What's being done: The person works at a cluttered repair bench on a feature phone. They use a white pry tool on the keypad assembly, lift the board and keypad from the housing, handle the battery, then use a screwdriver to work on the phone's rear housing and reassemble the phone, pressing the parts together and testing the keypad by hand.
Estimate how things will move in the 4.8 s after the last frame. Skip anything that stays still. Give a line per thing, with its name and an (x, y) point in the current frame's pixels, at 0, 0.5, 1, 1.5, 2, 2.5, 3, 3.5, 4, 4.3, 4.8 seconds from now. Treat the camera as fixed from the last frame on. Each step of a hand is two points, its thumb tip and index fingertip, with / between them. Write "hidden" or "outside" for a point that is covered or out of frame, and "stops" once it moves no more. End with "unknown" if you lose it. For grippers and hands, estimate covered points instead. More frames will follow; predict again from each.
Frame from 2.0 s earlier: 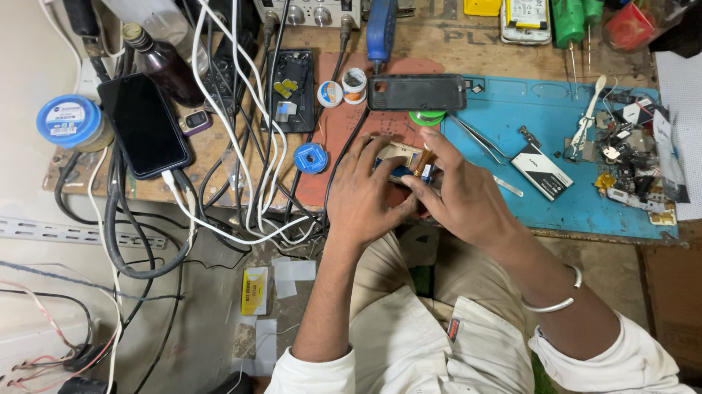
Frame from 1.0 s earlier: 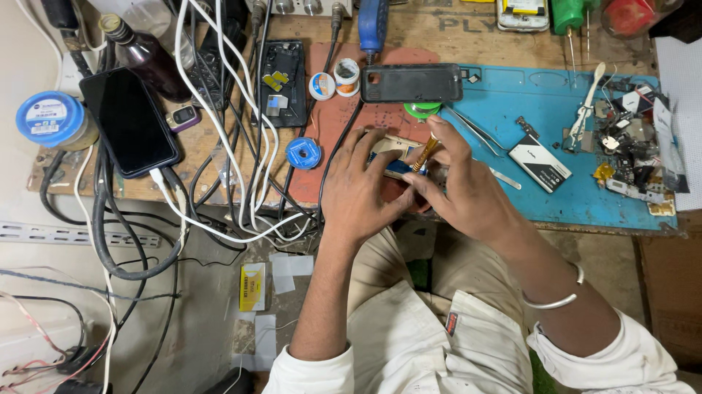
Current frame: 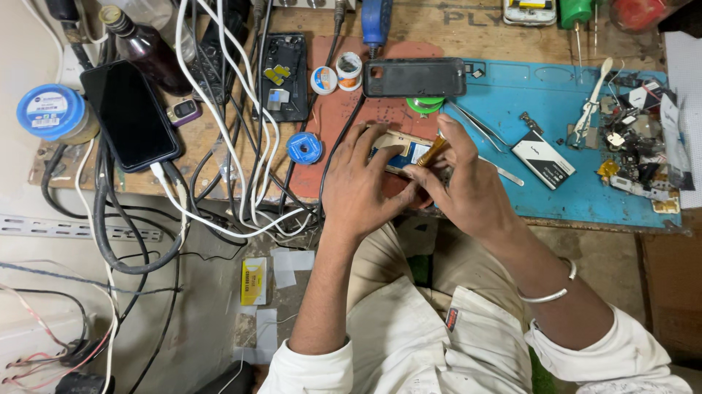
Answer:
gold precision screwdriver: (433, 151) (470, 107) (443, 116) (441, 110) (477, 49) (480, 51) (478, 71) (418, 100) (414, 100) (412, 101) (405, 105)
left hand: (412, 185)/(397, 149) (418, 183)/(398, 147) (418, 183)/(397, 146) (417, 185)/(396, 148) (418, 182)/(398, 146) (418, 183)/(398, 147) (420, 187)/(373, 111) (400, 181)/(341, 104) (395, 184)/(340, 98) stops
right hand: (417, 172)/(447, 117) (446, 128)/(504, 77) (425, 138)/(462, 80) (428, 130)/(466, 69) (448, 66)/(512, 20) (452, 67)/(514, 23) (448, 90)/(521, 42) (397, 117)/(445, 69) (395, 117)/(438, 69) (393, 118)/(435, 72) (389, 122)/(426, 71)

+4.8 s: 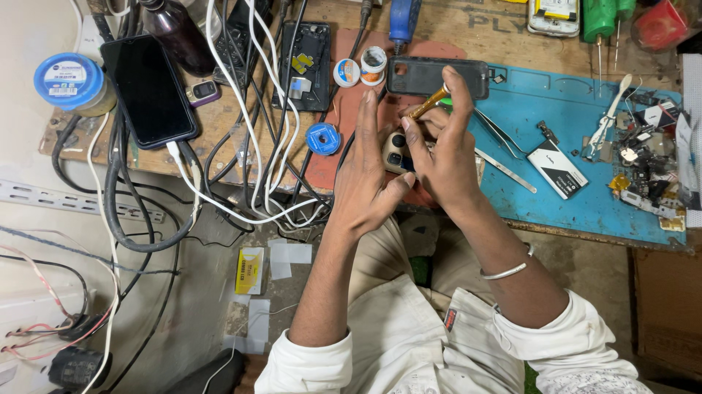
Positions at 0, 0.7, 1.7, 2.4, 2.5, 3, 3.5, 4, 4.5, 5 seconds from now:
gold precision screwdriver: (427, 105) (429, 104) (413, 97) (408, 100) (401, 100) (394, 101) (410, 101) (404, 103) (462, 109) (484, 150)
gold feature phone with blue label: (423, 159) (422, 158) (424, 159) (423, 160) (422, 159) (422, 157) (423, 159) (425, 161) (428, 163) (437, 165)
left hand: (408, 182)/(365, 93) (409, 181)/(368, 93) (419, 183)/(369, 94) (420, 183)/(364, 93) (419, 181)/(365, 92) (417, 183)/(364, 93) (419, 181)/(367, 92) (417, 182)/(367, 93) (417, 185)/(366, 97) (339, 159)/(321, 95)
right hand: (408, 121)/(452, 74) (409, 120)/(454, 77) (399, 110)/(421, 58) (395, 117)/(415, 63) (394, 121)/(407, 66) (393, 119)/(400, 65) (400, 121)/(423, 62) (396, 123)/(413, 68) (435, 124)/(495, 81) (467, 184)/(511, 114)

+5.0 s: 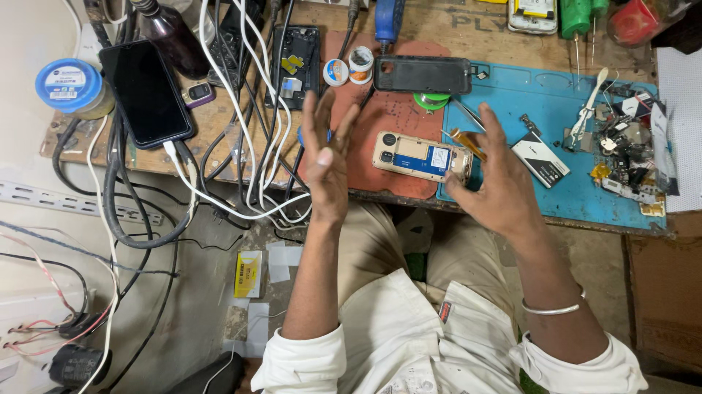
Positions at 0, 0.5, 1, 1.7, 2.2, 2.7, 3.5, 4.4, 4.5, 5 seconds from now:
gold precision screwdriver: (469, 143) (470, 117) (437, 107) hidden hidden hidden (551, 144) (487, 49) (489, 49) (445, 98)
left hand: (328, 153)/(311, 93) (366, 149)/(360, 100) (372, 154)/(367, 107) (368, 159)/(368, 111) (370, 159)/(369, 113) (369, 158)/(369, 113) (393, 150)/(373, 107) (399, 151)/(379, 112) (399, 149)/(379, 113) (399, 148)/(388, 124)
right hand: (456, 178)/(493, 108) (446, 127)/(477, 105) (428, 111)/(456, 101) (691, 228)/(701, 226) (682, 220)/outside outside (533, 144)/(571, 124) (472, 53)/(524, 18) (474, 54)/(527, 17) (439, 101)/(483, 58)

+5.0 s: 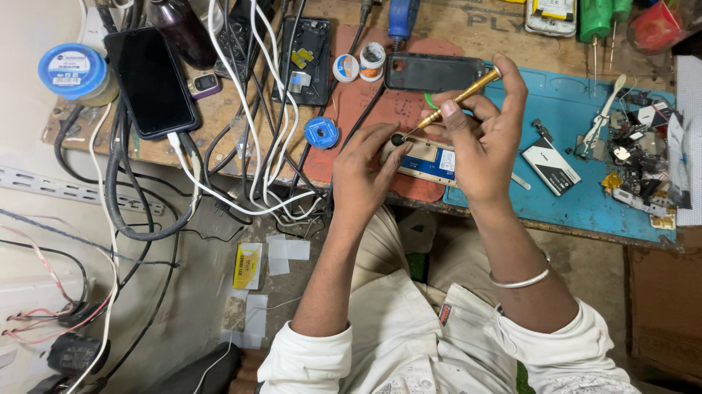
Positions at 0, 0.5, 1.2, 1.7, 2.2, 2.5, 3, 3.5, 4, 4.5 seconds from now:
gold precision screwdriver: (456, 101) (456, 104) (455, 108) (452, 113) (449, 111) (448, 111) (444, 116) (413, 129) (399, 135) (387, 136)
left hand: (406, 150)/(396, 124) (401, 148)/(400, 137) (404, 147)/(401, 139) (404, 148)/(401, 140) (408, 153)/(400, 138) (405, 149)/(400, 141) (388, 165)/(359, 100) (351, 159)/(325, 88) (346, 161)/(327, 88) (353, 162)/(329, 86)
right hand: (450, 104)/(497, 62) (446, 108)/(492, 69) (446, 117)/(493, 75) (435, 123)/(484, 82) (433, 122)/(482, 80) (432, 121)/(482, 79) (428, 128)/(475, 85) (403, 142)/(431, 95) (390, 146)/(410, 103) (379, 154)/(393, 107)

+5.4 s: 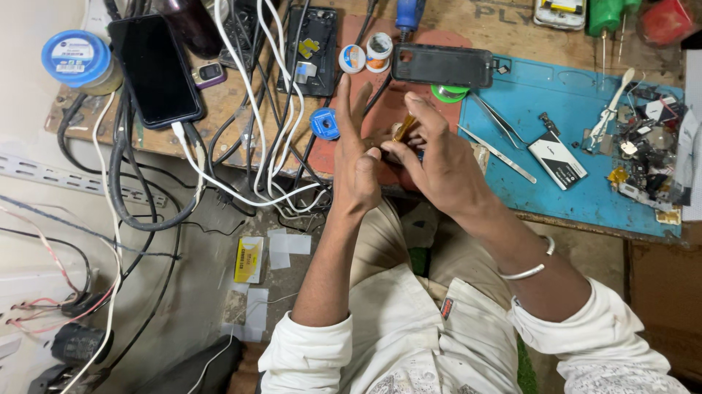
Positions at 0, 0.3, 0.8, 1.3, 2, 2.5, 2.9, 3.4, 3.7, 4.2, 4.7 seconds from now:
gold precision screwdriver: (403, 129) (396, 128) (397, 136) (386, 142) (505, 44) (446, 61) (443, 59) (539, 86) (525, 117) (484, 106) (461, 98)
left hand: (365, 152)/(339, 79) (367, 150)/(338, 80) (368, 152)/(339, 81) (367, 151)/(338, 82) (374, 147)/(354, 83) (380, 144)/(356, 84) (434, 176)/(428, 122) (444, 168)/(423, 139) (466, 161)/(461, 119) (395, 110)/(433, 83) (396, 109)/(432, 85)
right hand: (392, 147)/(412, 97) (388, 146)/(405, 99) (390, 151)/(408, 107) (386, 156)/(395, 117) (479, 69)/(517, 4) (450, 82)/outside (420, 79)/outside (511, 98)/(556, 37) (494, 115)/(556, 72) (459, 99)/(520, 51) (451, 94)/(506, 32)

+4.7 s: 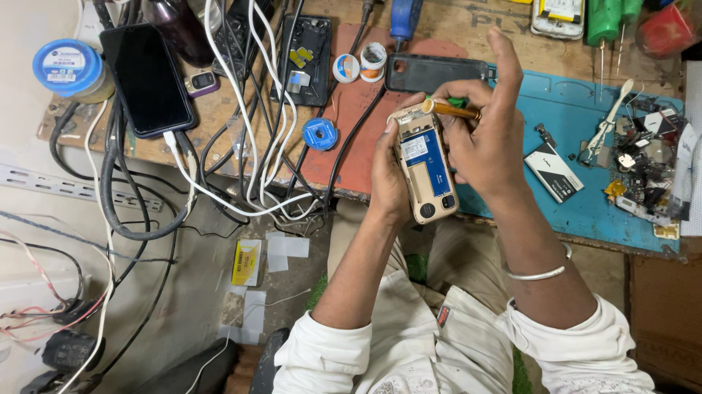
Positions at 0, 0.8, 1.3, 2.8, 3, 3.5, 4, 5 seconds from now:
gold precision screwdriver: (452, 111) (453, 116) (462, 112) (477, 90) (472, 88) (477, 93) (480, 95) (489, 97)
left hand: (387, 121)/(424, 96) (388, 119)/(427, 96) (385, 120)/(426, 90) (386, 124)/(427, 109) (389, 124)/(431, 108) (397, 124)/(437, 109) (399, 126)/(438, 111) (413, 127)/(446, 111)
right hand: (443, 105)/(497, 46) (443, 108)/(500, 39) (449, 101)/(501, 44) (449, 95)/(501, 61) (442, 92)/(489, 60) (460, 102)/(490, 78) (453, 94)/(490, 72) (462, 96)/(506, 76)

